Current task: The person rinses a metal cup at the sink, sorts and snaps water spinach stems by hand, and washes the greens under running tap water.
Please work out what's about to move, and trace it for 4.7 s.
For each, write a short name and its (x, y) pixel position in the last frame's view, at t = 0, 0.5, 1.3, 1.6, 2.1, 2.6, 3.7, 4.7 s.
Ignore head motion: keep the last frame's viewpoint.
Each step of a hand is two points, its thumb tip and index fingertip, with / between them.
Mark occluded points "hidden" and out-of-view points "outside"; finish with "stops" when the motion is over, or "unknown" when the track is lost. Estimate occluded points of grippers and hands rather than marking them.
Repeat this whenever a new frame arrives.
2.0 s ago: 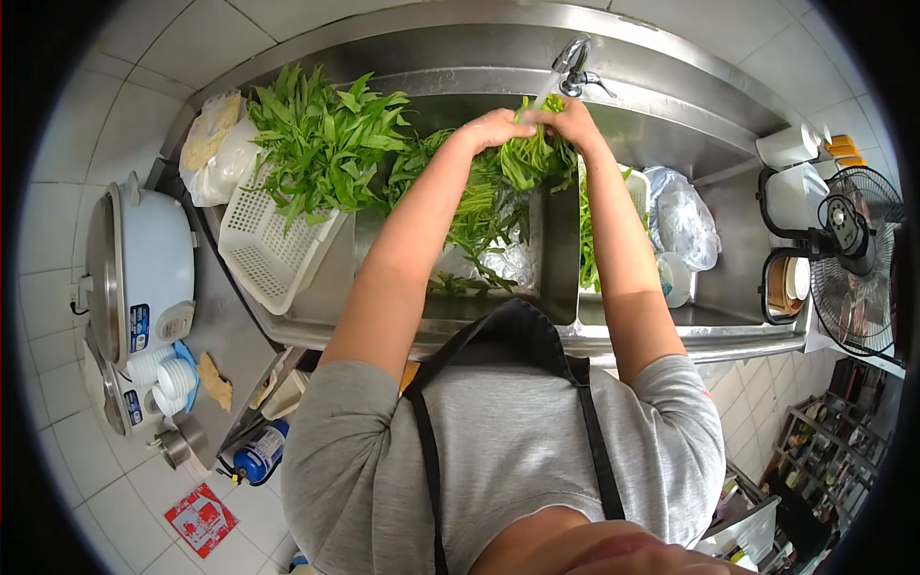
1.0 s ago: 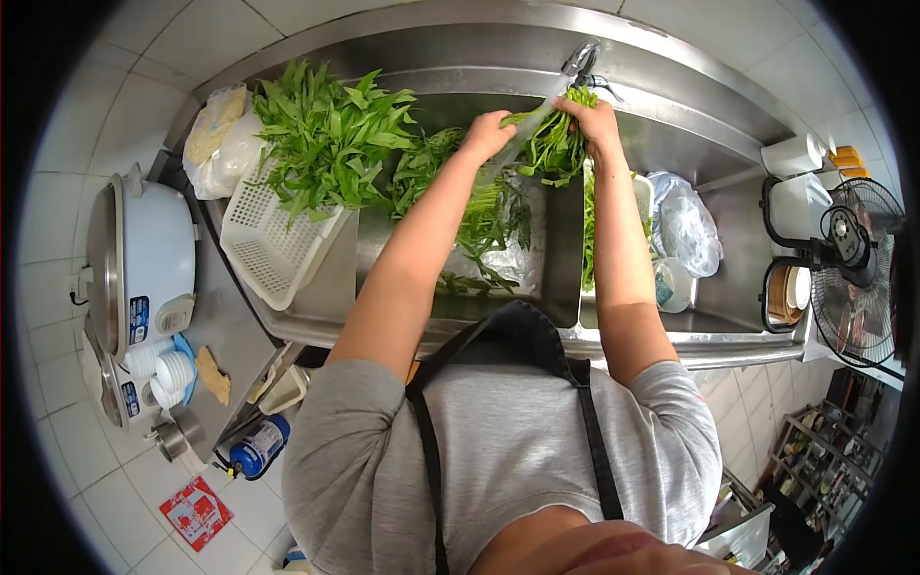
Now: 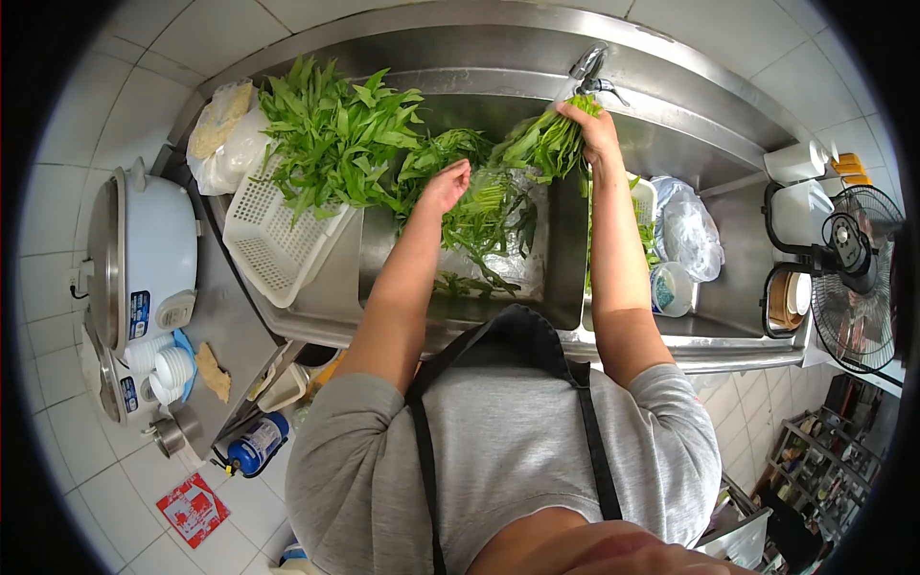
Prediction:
bunch of water spinach: (551, 139) (527, 155) (529, 157) (526, 154) (533, 153) (530, 154) (540, 152) (548, 137)
left hand: (466, 158)/(467, 154) (529, 118)/(512, 110) (538, 140)/(537, 140) (529, 133)/(533, 136) (539, 127)/(537, 130) (546, 135)/(543, 136) (553, 122)/(547, 125) (483, 145)/(499, 151)
right hand: (561, 102)/(564, 98) (525, 94)/(524, 98) (544, 110)/(549, 112) (541, 114)/(544, 112) (537, 111)/(536, 111) (538, 109)/(533, 111) (546, 104)/(543, 95) (561, 100)/(563, 92)

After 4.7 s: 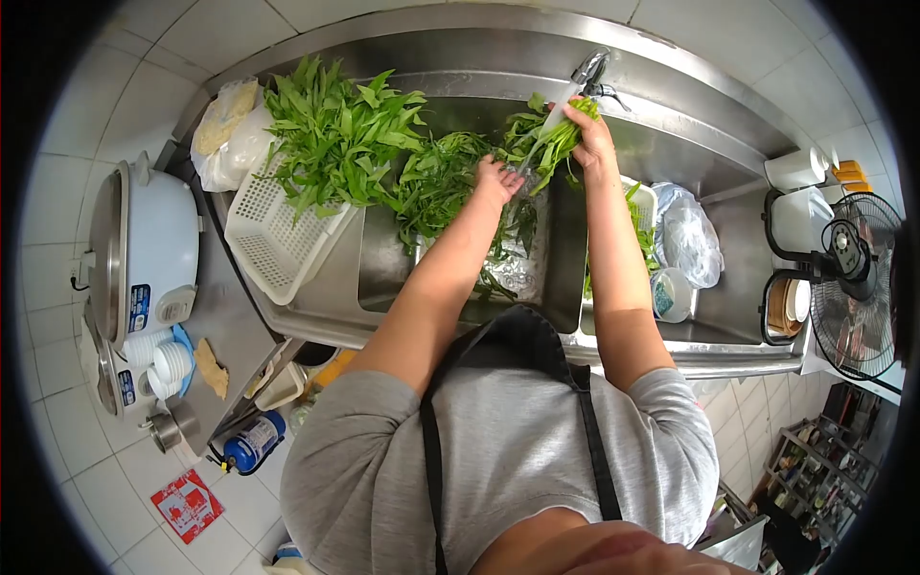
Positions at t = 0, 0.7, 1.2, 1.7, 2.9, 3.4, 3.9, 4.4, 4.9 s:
bunch of water spinach: (549, 141) (576, 148) (537, 156) (539, 161) (540, 160) (545, 152) (544, 141) (536, 139) (552, 143)
left hand: (485, 148)/(501, 155) (536, 113)/(529, 104) (555, 143)/(549, 139) (555, 147)/(549, 140) (556, 139)/(546, 137) (558, 128)/(546, 122) (501, 165)/(513, 175) (545, 151)/(502, 108) (566, 137)/(556, 118)
right hand: (562, 105)/(565, 96) (589, 114)/(589, 106) (527, 95)/(524, 98) (534, 111)/(535, 107) (539, 121)/(539, 105) (556, 102)/(556, 87) (558, 93)/(562, 79) (529, 103)/(533, 91) (624, 107)/(624, 106)

